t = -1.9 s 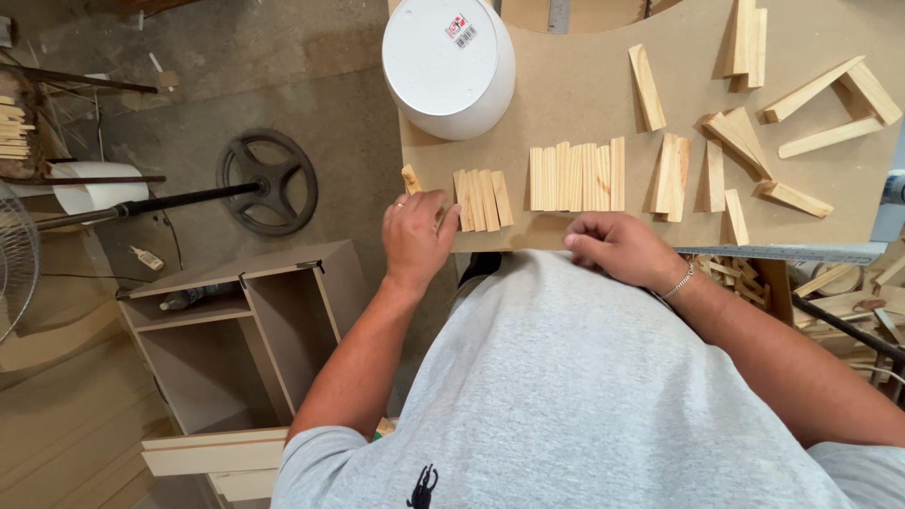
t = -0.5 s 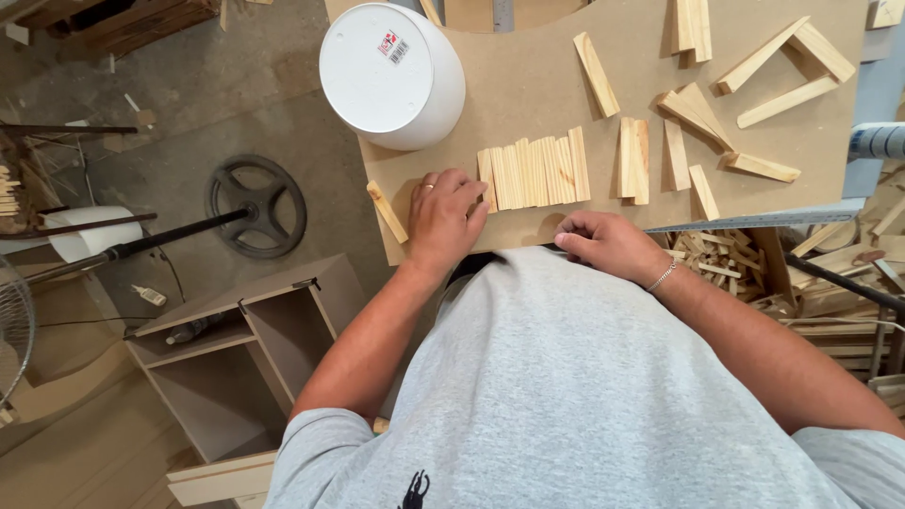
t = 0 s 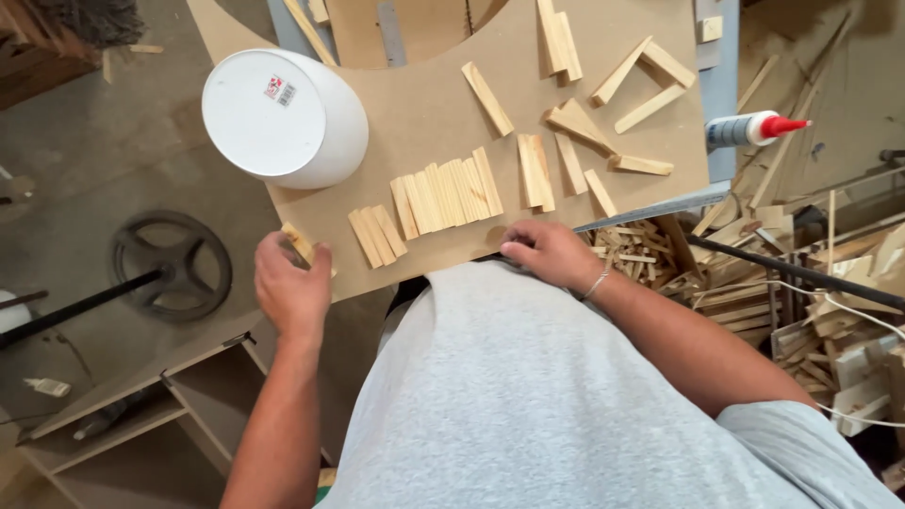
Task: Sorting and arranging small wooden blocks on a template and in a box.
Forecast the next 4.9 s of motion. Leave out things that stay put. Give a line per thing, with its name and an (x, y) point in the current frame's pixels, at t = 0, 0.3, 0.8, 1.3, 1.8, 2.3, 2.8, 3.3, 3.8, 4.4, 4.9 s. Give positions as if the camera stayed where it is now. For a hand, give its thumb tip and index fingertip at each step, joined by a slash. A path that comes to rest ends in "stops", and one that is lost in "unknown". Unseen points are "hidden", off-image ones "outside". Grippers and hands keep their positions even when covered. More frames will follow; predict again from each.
small wooden block: (300, 243) (307, 243) (336, 235) (372, 208) (416, 209) (450, 189) (484, 182) (466, 200) (428, 183) (405, 204) (385, 219)
pale wooden block: (587, 124) (587, 124) (587, 124) (587, 124) (587, 124) (593, 120) (514, 183) (496, 219) (529, 192) (512, 185) (496, 187)
left hand: (327, 252)/(285, 237) (333, 252)/(297, 231) (340, 253)/(321, 235) (369, 228)/(347, 201) (405, 225)/(392, 204) (437, 197)/(429, 180) (502, 194)/(492, 183) (474, 221)/(476, 216) (433, 192)/(435, 195) (413, 205)/(416, 207) (380, 194)/(400, 204)
right hand: (503, 250)/(502, 245) (517, 244)/(515, 232) (552, 226)/(552, 218) (617, 201)/(614, 200) (610, 201)/(630, 199) (614, 144)/(626, 147) (521, 222)/(523, 228) (522, 216)/(516, 191) (525, 226)/(545, 220) (513, 223)/(516, 196) (555, 199)/(554, 181)

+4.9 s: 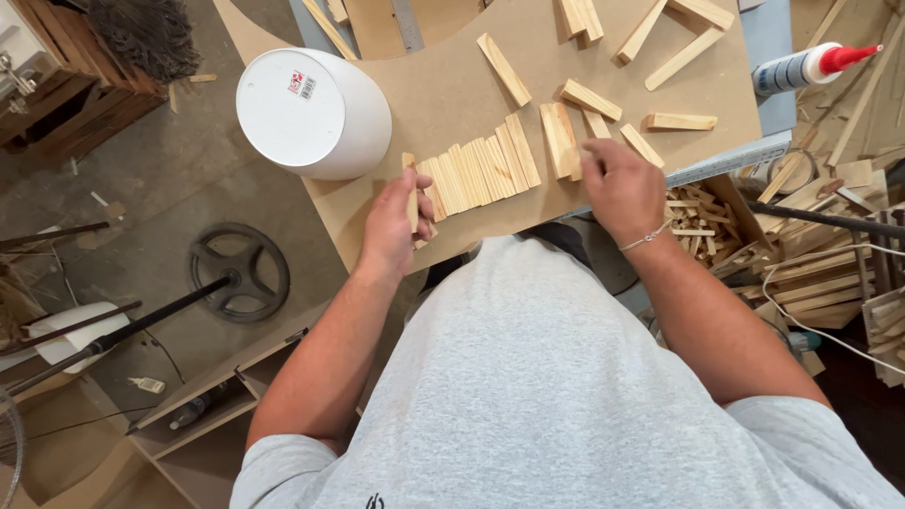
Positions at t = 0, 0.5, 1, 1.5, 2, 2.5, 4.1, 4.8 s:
small wooden block: (410, 191) (413, 187) (412, 185) (407, 187) (413, 179) (419, 177) (429, 164) hidden
knotted wooden block: (556, 139) (551, 142) (541, 143) (530, 147) stops
narrow wooden block: (570, 140) (564, 135) (552, 136) (551, 141) (543, 141) (542, 138) (562, 136) (562, 136)
left hand: (406, 172)/(427, 180) (405, 163)/(429, 177) (405, 163)/(427, 176) (399, 165)/(421, 178) (407, 156)/(429, 169) (413, 155)/(435, 167) (476, 152)/(477, 144) (504, 221)/(493, 165)
right hand: (586, 162)/(584, 144) (564, 183)/(566, 158) (550, 183)/(558, 171) (559, 183)/(559, 157) (561, 178)/(559, 151) (552, 180)/(554, 152) (572, 154)/(575, 145) outside

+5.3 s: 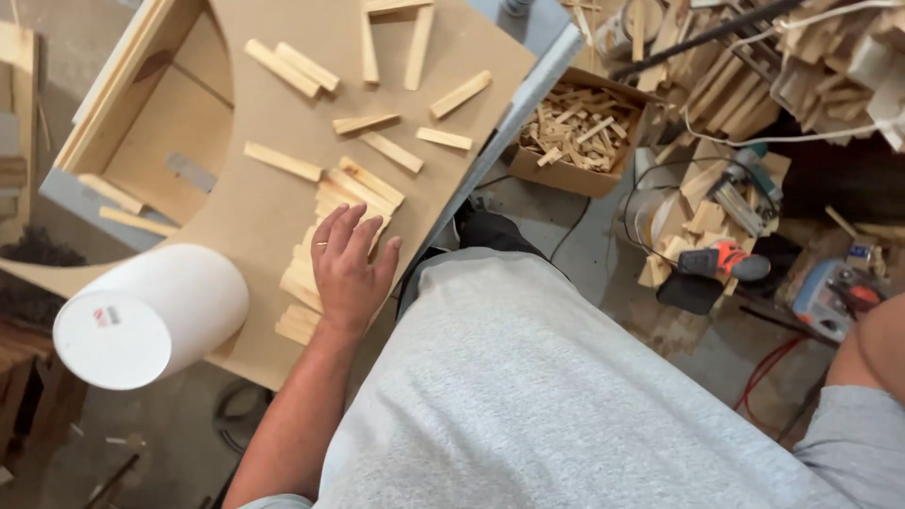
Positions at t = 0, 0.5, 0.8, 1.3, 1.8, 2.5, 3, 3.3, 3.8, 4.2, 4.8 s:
few wooden blocks: hidden hidden hidden hidden hidden hidden (565, 132) (553, 134) (541, 149) (528, 198) (520, 225)
left hand: (401, 238)/(380, 221) (503, 214)/(493, 204) (578, 183)/(574, 181) (594, 174)/(584, 172) (551, 176)/(543, 175) (544, 155)/(533, 159) (544, 149)/(535, 152) (558, 131)/(558, 139) (551, 144)/(545, 146) (539, 203)/(529, 204) (530, 230)/(518, 232)

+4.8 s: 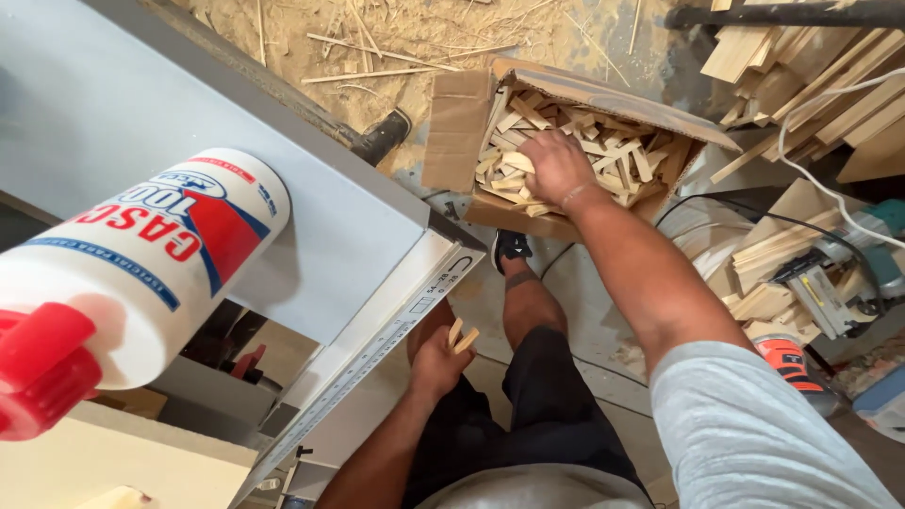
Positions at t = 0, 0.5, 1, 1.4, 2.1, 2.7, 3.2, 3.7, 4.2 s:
few wooden blocks: (461, 336) (458, 348) stops
handful of wooden blocks: hidden hidden hidden hidden hidden hidden hidden (600, 186) (659, 162)
left hand: (473, 351)/(459, 345) (467, 364)/(451, 359) stops
right hand: (529, 180)/(527, 158) (531, 162)/(537, 157) (520, 122)/(522, 127) (534, 136)/(514, 123) (599, 172)/(605, 165) (604, 204)/(612, 197) (605, 164)/(608, 164) (595, 168)/(592, 163) (631, 161)/(676, 148)

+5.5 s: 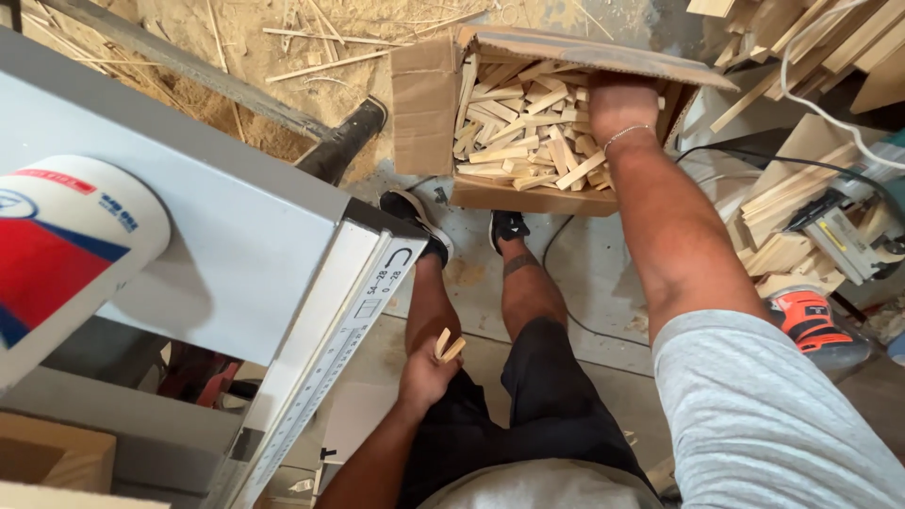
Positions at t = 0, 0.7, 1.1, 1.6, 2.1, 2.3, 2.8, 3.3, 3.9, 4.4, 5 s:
few wooden blocks: (448, 346) (443, 340) (449, 343) (450, 349) (457, 384) (437, 485) outside outside outside outside outside
handful of wooden blocks: hidden hidden hidden hidden (661, 169) (645, 274) outside outside outside stops
left hand: (462, 359)/(448, 356) (456, 354)/(443, 347) (461, 358)/(448, 350) (462, 363)/(450, 355) (483, 403)/(463, 381) (468, 506)/(443, 459) outside outside outside outside outside
right hand: (602, 107)/(603, 118) (615, 117)/(616, 122) (606, 112)/(604, 113) (606, 131)/(614, 122) (663, 194)/(669, 165) (648, 364)/(658, 315) outside outside outside outside outside

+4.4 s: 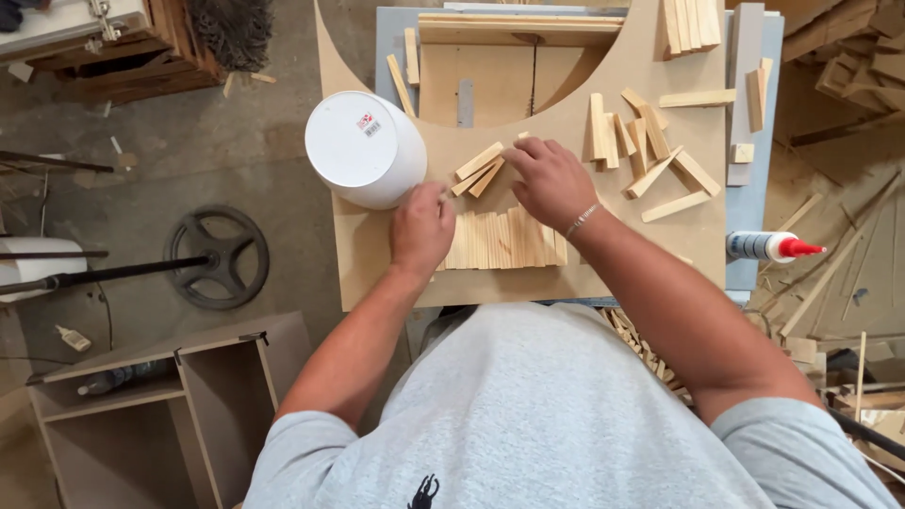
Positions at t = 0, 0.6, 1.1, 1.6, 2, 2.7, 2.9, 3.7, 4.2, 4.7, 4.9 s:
few wooden blocks: (475, 175) (468, 182) (462, 190) (456, 189) (444, 191) stops
flat wooden block: (479, 160) (479, 160) (479, 160) (469, 162) (458, 151) (532, 233) (528, 273) (482, 228) (493, 238) stops
left hand: (447, 205)/(447, 190) (458, 202)/(449, 199) (448, 211)/(441, 205) (450, 211)/(434, 210) (437, 214)/(421, 213) (495, 234)/(501, 242) (514, 259)/(512, 272) (429, 285)/(418, 263) (433, 277)/(418, 261) (451, 262)/(440, 259) (427, 271)/(416, 261)
right hand: (515, 186)/(508, 157) (499, 180)/(503, 169) (508, 189)/(514, 178) (484, 168)/(486, 159) (447, 158)/(448, 152) (540, 243)/(552, 220) (546, 289)/(554, 277) (467, 265)/(481, 259) (525, 273)/(535, 274) (549, 299)/(550, 294) (557, 302)/(557, 297)

